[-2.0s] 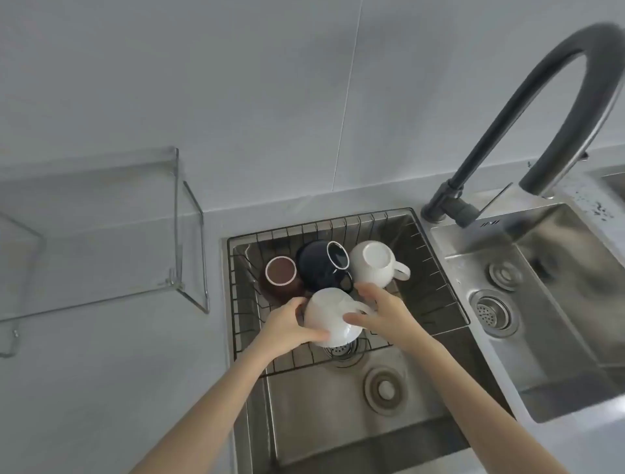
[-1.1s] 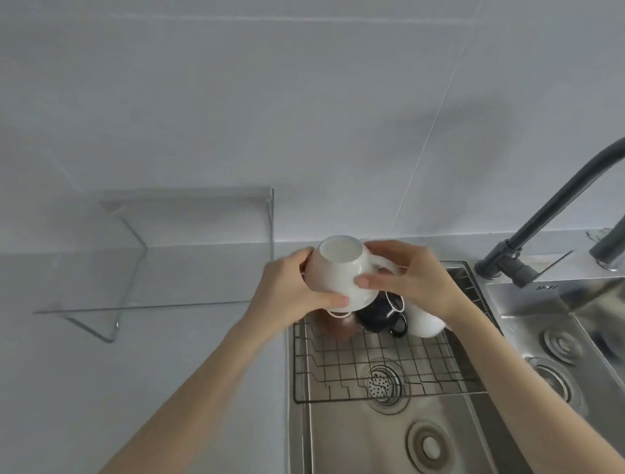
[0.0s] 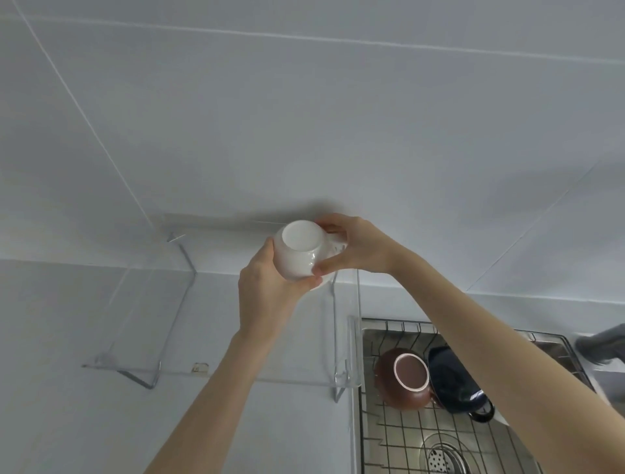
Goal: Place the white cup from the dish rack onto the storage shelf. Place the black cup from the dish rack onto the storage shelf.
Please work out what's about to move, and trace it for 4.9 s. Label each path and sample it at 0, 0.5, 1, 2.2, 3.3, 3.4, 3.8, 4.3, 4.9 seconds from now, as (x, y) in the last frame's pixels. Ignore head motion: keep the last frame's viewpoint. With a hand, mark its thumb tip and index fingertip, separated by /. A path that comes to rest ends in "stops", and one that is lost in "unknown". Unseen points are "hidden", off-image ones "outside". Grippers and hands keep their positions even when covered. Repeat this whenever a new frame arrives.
black cup: (457, 381) (457, 381) (468, 377) (451, 379) (326, 313) (299, 314) (299, 320) (298, 320) (297, 327)
left hand: (326, 279)/(291, 259) (327, 273)/(268, 226) (531, 419)/(512, 361) (482, 420)/(461, 342) (357, 385)/(339, 295) (322, 381)/(307, 297) (306, 379)/(300, 296) (300, 377)/(298, 290) (544, 451)/(506, 354)
right hand: (313, 273)/(309, 228) (356, 256)/(361, 214) (544, 388)/(546, 356) (504, 407)/(516, 360) (357, 367)/(367, 322) (320, 363)/(318, 318) (300, 356)/(307, 313) (295, 350)/(310, 302) (550, 389)/(549, 354)

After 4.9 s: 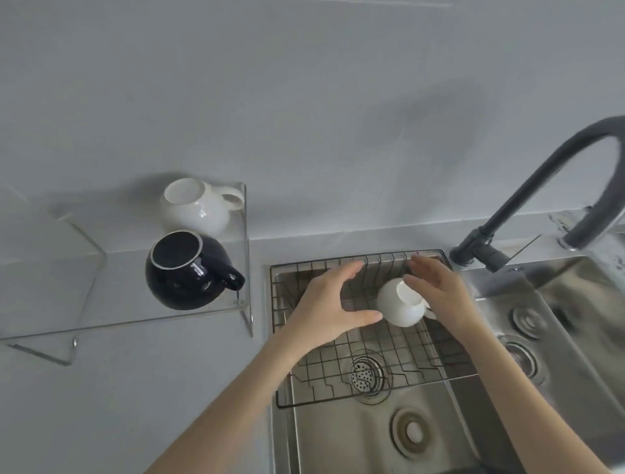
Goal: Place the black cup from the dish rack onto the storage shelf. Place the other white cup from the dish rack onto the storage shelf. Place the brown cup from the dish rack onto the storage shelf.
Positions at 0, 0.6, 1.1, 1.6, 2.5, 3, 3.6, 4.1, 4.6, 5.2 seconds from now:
white cup: (402, 302) (406, 300) (399, 290) (270, 197) (81, 224) (77, 217) stops
brown cup: (317, 312) (317, 312) (317, 312) (317, 312) (317, 312) (317, 312) (317, 312) (323, 306) (323, 312) (308, 259)
left hand: (383, 319)/(364, 259) (414, 325)/(386, 279) (410, 312)/(383, 269) (287, 235)/(231, 159) (87, 246)/(59, 217) (82, 234)/(48, 208) (160, 186)/(116, 134) (340, 315)/(316, 270) (323, 331)/(311, 280) (308, 301)/(291, 220)
right hand: (403, 281)/(406, 256) (403, 314)/(419, 280) (398, 304)/(408, 272) (261, 229)/(281, 185) (54, 245)/(67, 215) (47, 233)/(57, 200) (189, 132)/(182, 120) (338, 306)/(340, 278) (323, 328)/(334, 290) (309, 304)/(314, 232)

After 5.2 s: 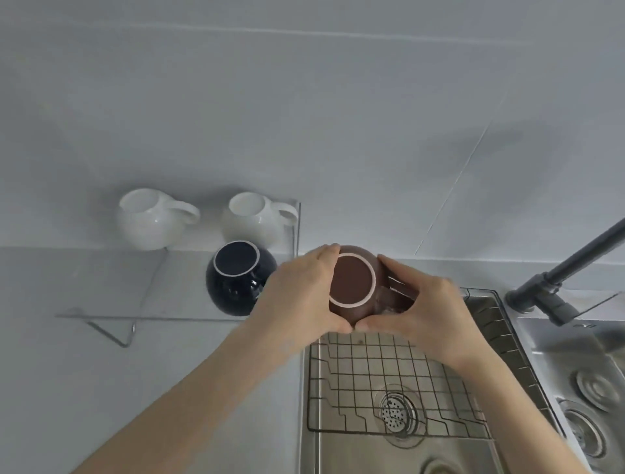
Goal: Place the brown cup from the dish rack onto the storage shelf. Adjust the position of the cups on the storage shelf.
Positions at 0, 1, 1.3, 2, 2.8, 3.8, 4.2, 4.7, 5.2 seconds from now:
brown cup: (355, 283) (137, 274) (132, 276) (131, 276) (123, 276) (115, 276) stops
left hand: (355, 328)/(346, 244) (93, 305)/(116, 253) (81, 310)/(114, 254) (93, 309)/(114, 253) (45, 251)/(89, 248) (90, 227)/(127, 223) (189, 250)/(211, 265) (185, 275)/(210, 261) (189, 205)/(219, 210)
right hand: (356, 332)/(366, 258) (97, 299)/(131, 273) (85, 300)/(125, 271) (107, 292)/(144, 249) (108, 316)/(143, 282) (206, 290)/(209, 254) (266, 312)/(287, 281) (291, 286)/(290, 264) (309, 203)/(297, 197)

